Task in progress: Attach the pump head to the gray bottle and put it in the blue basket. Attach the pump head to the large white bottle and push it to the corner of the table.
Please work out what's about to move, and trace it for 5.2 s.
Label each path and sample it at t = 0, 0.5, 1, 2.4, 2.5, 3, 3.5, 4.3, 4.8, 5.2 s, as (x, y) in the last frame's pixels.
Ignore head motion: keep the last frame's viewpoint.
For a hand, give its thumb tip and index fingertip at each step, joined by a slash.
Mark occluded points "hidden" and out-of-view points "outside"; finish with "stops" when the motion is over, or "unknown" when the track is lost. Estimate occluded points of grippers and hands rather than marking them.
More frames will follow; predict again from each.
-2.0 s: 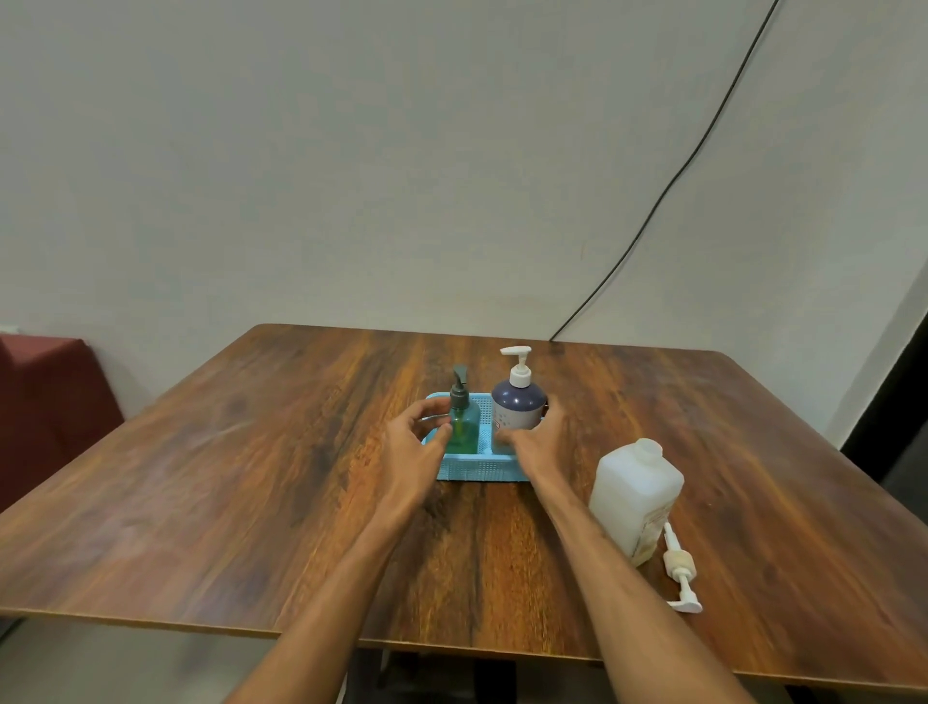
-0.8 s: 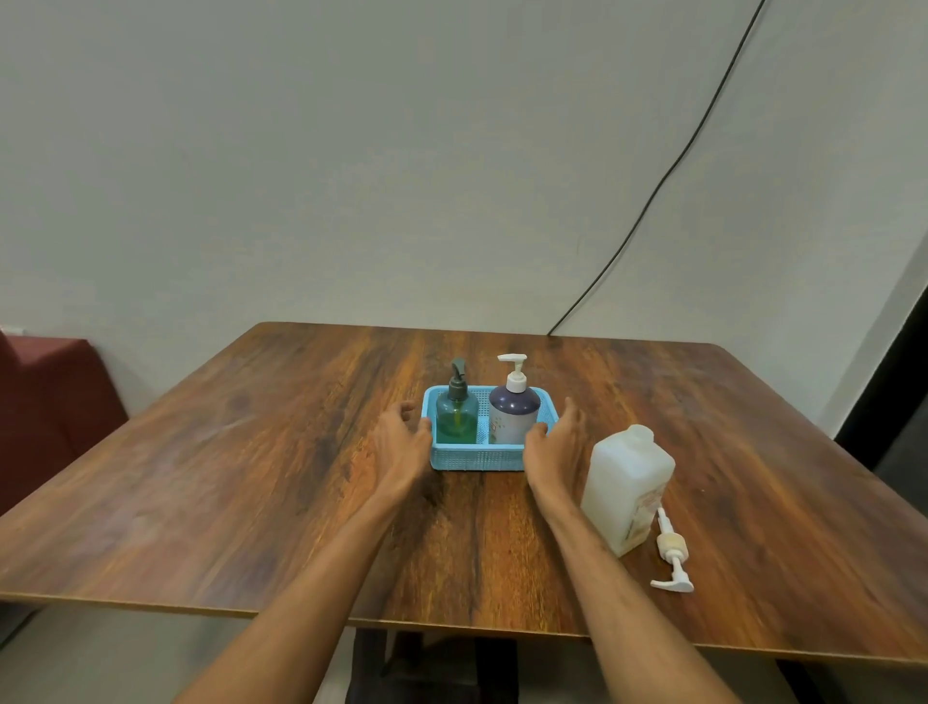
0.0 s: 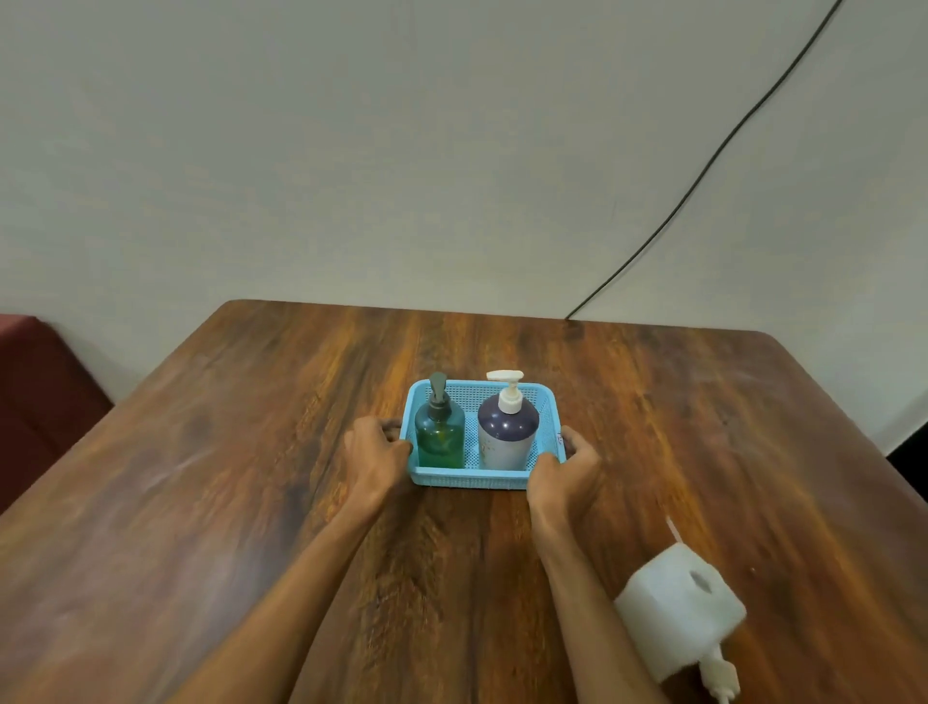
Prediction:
blue plastic basket: (480, 438) (478, 380) (477, 373) (480, 408) stops
gray and purple pump bottle: (508, 430) (501, 371) (500, 363) (504, 383) stops
large white bottle: (677, 613) (677, 613) (677, 613) (677, 613) (677, 613) (655, 591) (642, 578) stops
white pump head with tube: (719, 676) (719, 676) (719, 676) (719, 676) (719, 676) (680, 612) (736, 559) (804, 387) (674, 444) (655, 470)
left hand: (400, 445)/(406, 430) (414, 379)/(412, 366) (417, 369)/(411, 354) outside/(578, 635) outside/(603, 619) (725, 692)/(647, 564) (687, 659)/(624, 557) (680, 668)/(617, 560) (681, 672)/(619, 563) (672, 663)/(613, 556)
right hand: (549, 446)/(561, 426) (535, 385)/(544, 370) (528, 379)/(544, 363) outside outside outside/(685, 650) (788, 670)/(778, 636) (864, 548)/(868, 497) (695, 551)/(702, 526) (670, 574)/(677, 541)

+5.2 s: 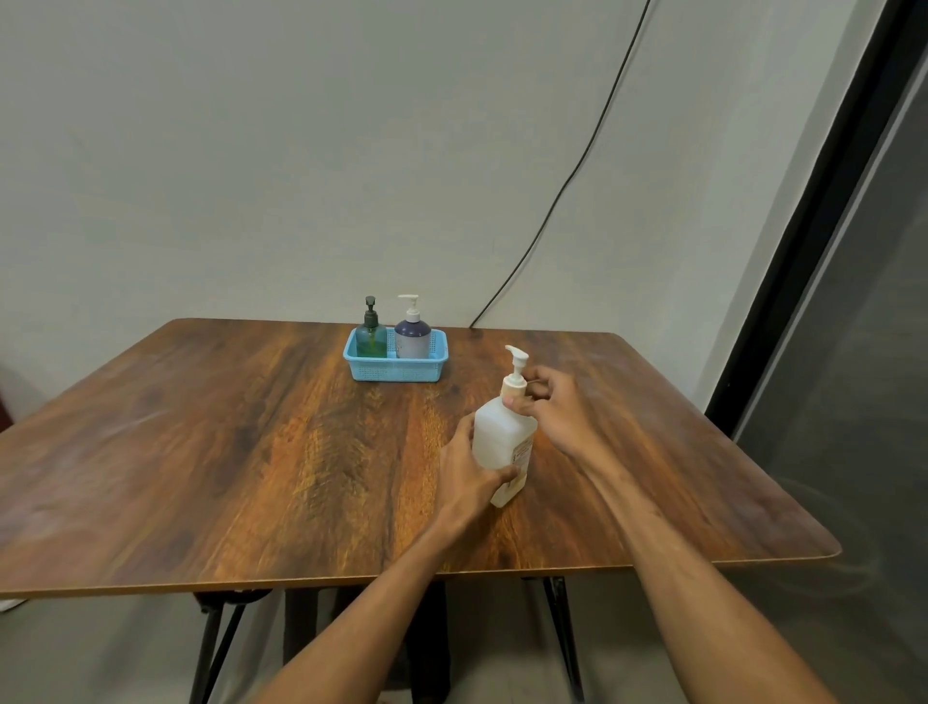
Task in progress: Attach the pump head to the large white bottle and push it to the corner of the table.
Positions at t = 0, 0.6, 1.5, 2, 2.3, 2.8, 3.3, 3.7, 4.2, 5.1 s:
right hand: (506, 399)/(510, 381) (503, 401)/(510, 374) (498, 405)/(511, 374) (496, 405)/(509, 381) (501, 402)/(511, 380) (488, 403)/(512, 378) (489, 401)/(513, 373) (484, 400)/(510, 381) (492, 402)/(504, 378) (493, 409)/(515, 373)

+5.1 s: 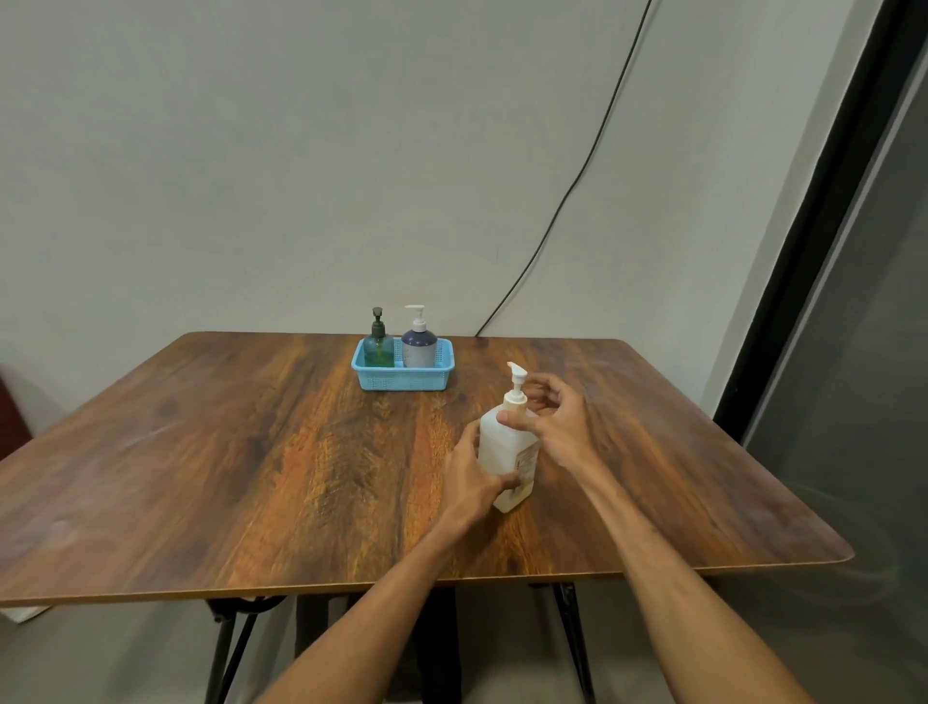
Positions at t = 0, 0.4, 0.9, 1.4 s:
large white bottle: (509, 456) (508, 448) (516, 356) (578, 305)
white pump head with tube: (516, 392) (512, 391) (519, 311) (581, 278)
left hand: (527, 476)/(491, 422) (515, 469)/(487, 421) (510, 368)/(501, 333) (573, 319)/(567, 290)
right hand: (498, 416)/(520, 380) (512, 471)/(518, 419) (518, 369)/(527, 329) (581, 322)/(582, 290)

